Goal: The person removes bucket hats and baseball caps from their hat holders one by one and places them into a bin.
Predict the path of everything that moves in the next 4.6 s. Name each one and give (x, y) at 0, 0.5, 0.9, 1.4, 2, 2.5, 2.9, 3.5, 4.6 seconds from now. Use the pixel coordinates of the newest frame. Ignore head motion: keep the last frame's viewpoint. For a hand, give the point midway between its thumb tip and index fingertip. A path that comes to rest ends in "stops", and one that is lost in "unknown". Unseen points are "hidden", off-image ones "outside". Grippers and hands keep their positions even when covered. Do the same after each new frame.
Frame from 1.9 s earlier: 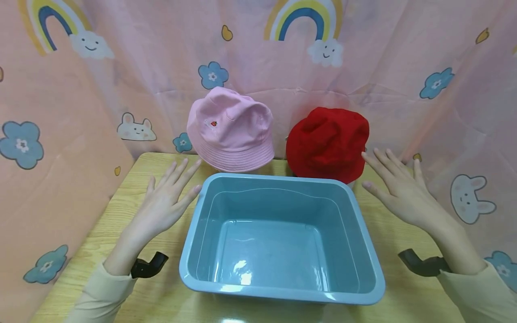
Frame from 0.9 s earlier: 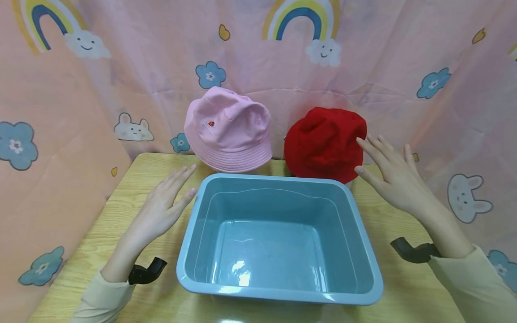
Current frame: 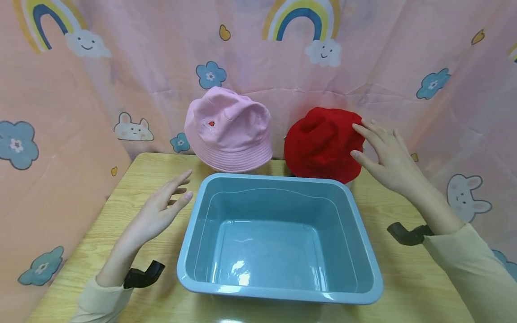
left hand: (201, 181) (204, 184) (205, 187) (206, 190) stops
right hand: (359, 140) (357, 134) (358, 128) (354, 123) (347, 122) (343, 124) (343, 124) (345, 124) (349, 116)

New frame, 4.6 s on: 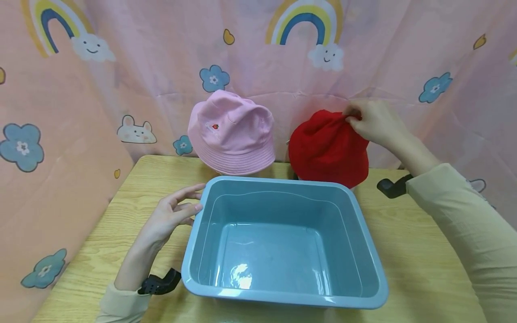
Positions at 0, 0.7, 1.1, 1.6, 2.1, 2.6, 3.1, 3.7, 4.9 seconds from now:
red bucket hat: (329, 148) (336, 145) (339, 140) (342, 139) (342, 138) (336, 146) (326, 158) (311, 175) (287, 215)
right hand: (352, 119) (357, 102) (360, 95) (364, 89) (366, 84) (360, 92) (350, 103) (333, 123) (307, 175)

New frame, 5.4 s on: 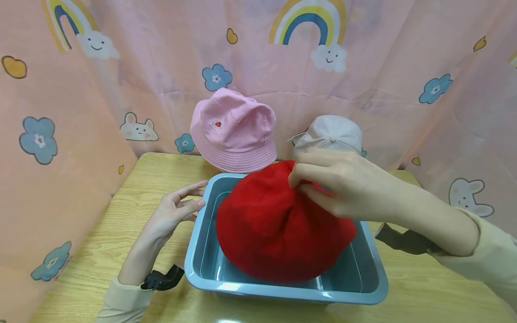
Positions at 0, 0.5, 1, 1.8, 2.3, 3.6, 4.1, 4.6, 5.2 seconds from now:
red bucket hat: (284, 224) (282, 233) (278, 240) (277, 247) stops
right hand: (304, 190) (303, 211) (299, 219) (294, 220) (289, 223) (287, 223) (291, 215) (296, 210) (301, 202)

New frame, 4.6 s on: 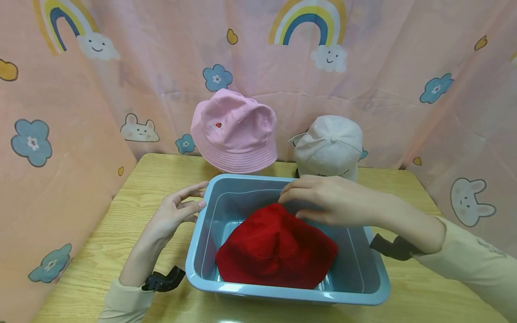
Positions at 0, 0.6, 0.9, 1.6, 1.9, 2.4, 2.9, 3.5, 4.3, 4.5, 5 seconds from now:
right hand: (296, 210) (301, 202) (305, 195) (310, 177) (318, 169) (326, 157) (333, 148) (334, 143) stops

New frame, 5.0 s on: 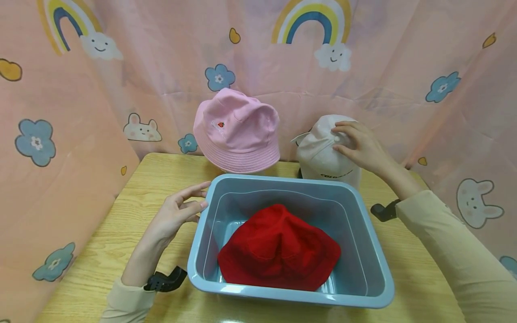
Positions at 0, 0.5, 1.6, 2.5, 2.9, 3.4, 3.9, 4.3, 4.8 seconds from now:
white baseball cap: (328, 151) (329, 151) (326, 150) (327, 148) (329, 146) (333, 145) (339, 142) (341, 141) (339, 136)
right hand: (340, 140) (340, 139) (340, 138) (345, 126) (351, 119) (357, 109) (368, 105) (372, 105) (370, 98)

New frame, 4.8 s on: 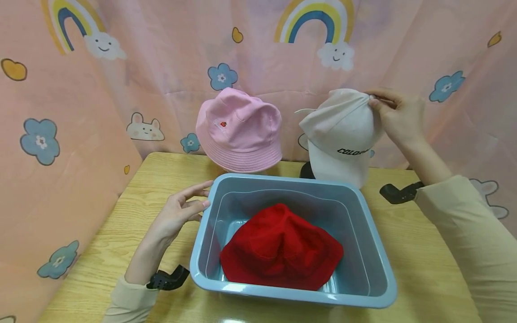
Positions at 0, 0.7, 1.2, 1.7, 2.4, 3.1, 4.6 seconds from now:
white baseball cap: (342, 135) (344, 134) (343, 129) (344, 124) (338, 135) (328, 160) (332, 219)
right hand: (372, 97) (381, 91) (385, 84) (390, 78) (384, 87) (378, 110) (364, 173)

